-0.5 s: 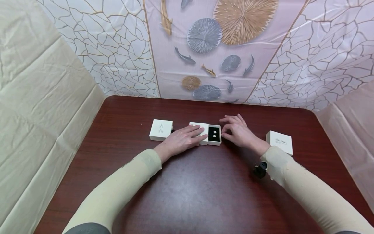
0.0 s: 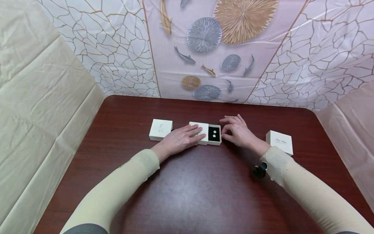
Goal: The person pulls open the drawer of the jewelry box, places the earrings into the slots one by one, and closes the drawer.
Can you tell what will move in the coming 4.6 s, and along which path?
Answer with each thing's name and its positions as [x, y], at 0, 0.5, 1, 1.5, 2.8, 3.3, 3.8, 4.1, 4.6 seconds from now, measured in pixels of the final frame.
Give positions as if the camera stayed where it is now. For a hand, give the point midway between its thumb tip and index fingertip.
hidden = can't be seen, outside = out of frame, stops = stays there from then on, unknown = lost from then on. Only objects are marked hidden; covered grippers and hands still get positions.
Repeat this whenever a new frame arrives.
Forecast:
right hand: [227, 136] [227, 135] [226, 134] [224, 135] [217, 135] [215, 135] [214, 135] [214, 135] [224, 135]

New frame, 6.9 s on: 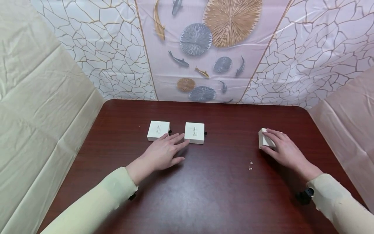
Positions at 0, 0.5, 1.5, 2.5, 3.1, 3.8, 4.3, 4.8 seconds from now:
white jewelry box with sliding drawer: [269, 139] [259, 136] [234, 133] [229, 134] stops
left hand: [191, 150] [189, 153] [189, 157] [190, 157] [194, 156] [201, 155] stops
right hand: [265, 141] [255, 137] [232, 135] [227, 132] [229, 136] [231, 141] [230, 137] [230, 138]

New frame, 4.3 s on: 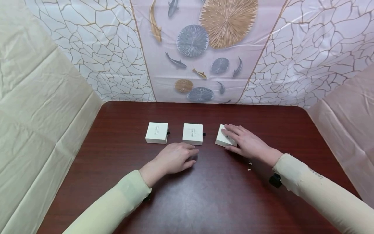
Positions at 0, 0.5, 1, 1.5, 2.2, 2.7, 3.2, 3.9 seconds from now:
left hand: [200, 156] [199, 157] [199, 158] [201, 159] [225, 144] [231, 140] [233, 139] [235, 141]
right hand: [228, 138] [228, 139] [227, 139] [227, 138] [241, 138] [246, 138] stops

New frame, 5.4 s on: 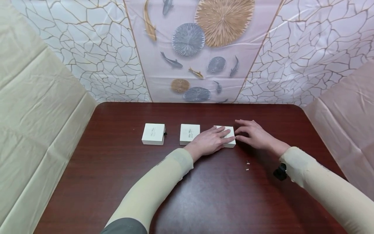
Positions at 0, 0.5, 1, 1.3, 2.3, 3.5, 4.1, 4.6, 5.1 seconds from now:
right hand: [238, 136] [238, 137] [240, 137] [241, 137] [248, 138] [253, 138] [256, 147] [253, 157] [250, 161]

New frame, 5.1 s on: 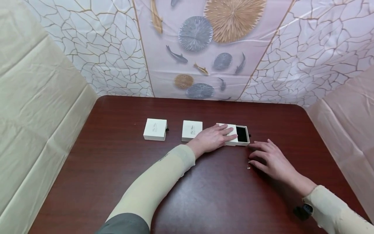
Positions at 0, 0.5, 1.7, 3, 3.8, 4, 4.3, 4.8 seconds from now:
right hand: [253, 160] [252, 161] [254, 163] [251, 137] [245, 131] stops

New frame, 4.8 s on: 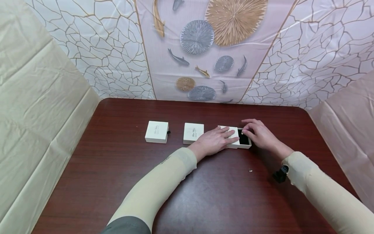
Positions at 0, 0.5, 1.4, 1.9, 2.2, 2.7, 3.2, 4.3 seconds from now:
right hand: [246, 132] [246, 134] [248, 133] [247, 133] [247, 133] [247, 135] [246, 135] [256, 152]

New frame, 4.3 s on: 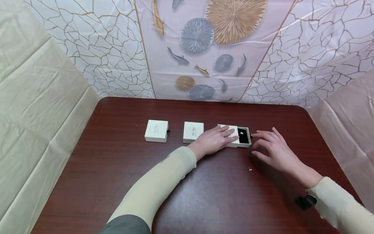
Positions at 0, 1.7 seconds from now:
right hand: [256, 151] [252, 167]

